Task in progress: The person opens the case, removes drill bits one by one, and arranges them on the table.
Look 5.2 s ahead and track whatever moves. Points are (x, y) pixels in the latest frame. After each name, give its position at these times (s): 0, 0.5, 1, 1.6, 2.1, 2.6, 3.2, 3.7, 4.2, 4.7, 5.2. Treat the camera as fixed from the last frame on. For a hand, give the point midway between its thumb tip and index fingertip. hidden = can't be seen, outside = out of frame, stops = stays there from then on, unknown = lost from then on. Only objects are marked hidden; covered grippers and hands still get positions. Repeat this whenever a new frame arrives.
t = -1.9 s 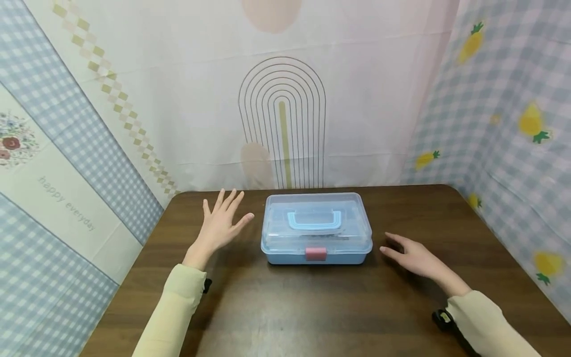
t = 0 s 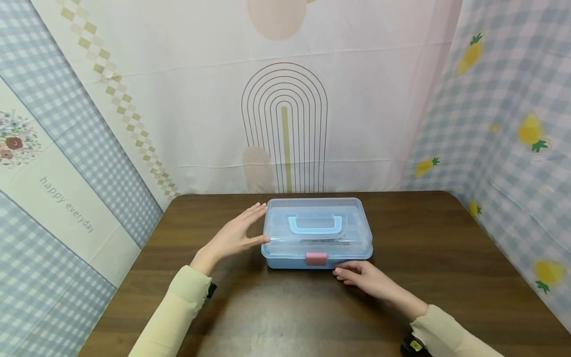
right hand: (337, 270) (330, 265) (328, 265) (327, 265) (327, 265) (327, 263) (328, 262) (325, 260) stops

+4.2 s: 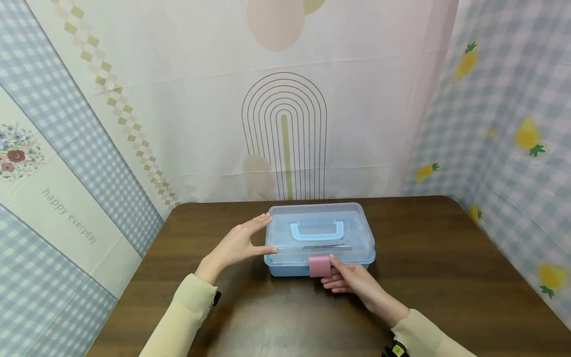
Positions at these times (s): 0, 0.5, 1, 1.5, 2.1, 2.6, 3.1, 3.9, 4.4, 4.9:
right hand: (329, 265) (329, 266) (325, 266) (325, 270) (323, 281) (325, 292) (325, 298) (321, 299) stops

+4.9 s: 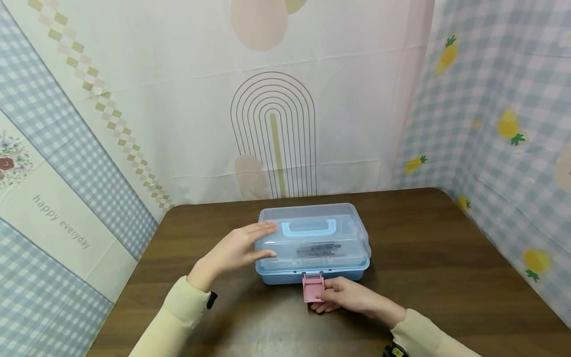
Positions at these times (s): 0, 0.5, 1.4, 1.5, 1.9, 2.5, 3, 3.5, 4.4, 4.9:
left hand: (278, 242) (276, 228) (274, 206) (274, 203) (275, 189) (273, 174) (274, 169) (275, 168) (267, 165) (263, 168)

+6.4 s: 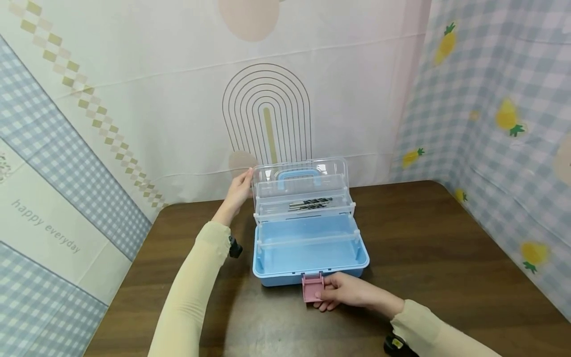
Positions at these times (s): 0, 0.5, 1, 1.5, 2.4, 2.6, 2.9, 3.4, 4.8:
left hand: (258, 169) (259, 175) (262, 178) (262, 179) (267, 191) (267, 191) (266, 192) (264, 195) (256, 215)
right hand: (317, 296) (318, 297) (317, 298) (317, 298) (317, 298) (317, 298) (319, 298) (330, 292) (368, 239)

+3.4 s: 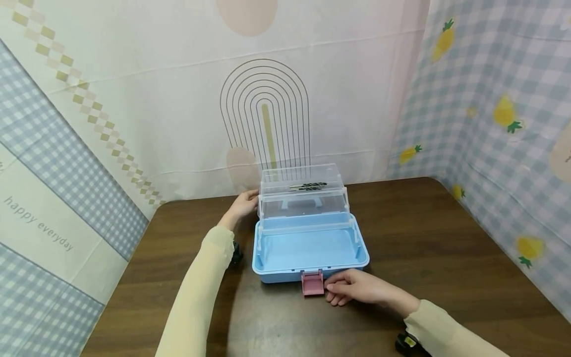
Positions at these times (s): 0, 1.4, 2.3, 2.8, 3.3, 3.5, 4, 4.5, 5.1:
left hand: (262, 192) (254, 212) (265, 247) stops
right hand: (328, 288) (366, 236) (358, 240) (361, 230) (362, 203) (360, 193) (341, 177) (326, 179) (325, 189)

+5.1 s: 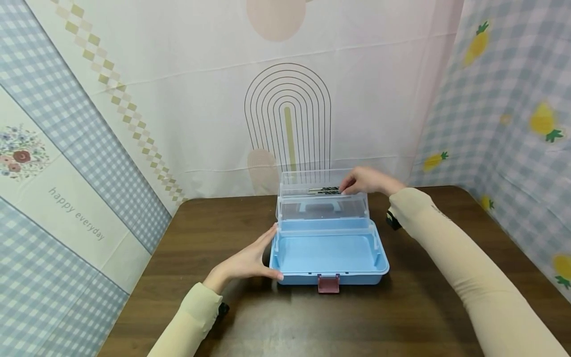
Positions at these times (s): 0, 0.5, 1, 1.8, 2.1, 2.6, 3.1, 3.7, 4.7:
thin metal drill bit: (327, 194) (326, 195) (327, 194) (328, 193) (339, 182) (374, 166) (402, 174) (401, 193) (400, 211)
right hand: (344, 193) (343, 195) (344, 194) (344, 190) (355, 180) (389, 166) (418, 172) (417, 192) (416, 211)

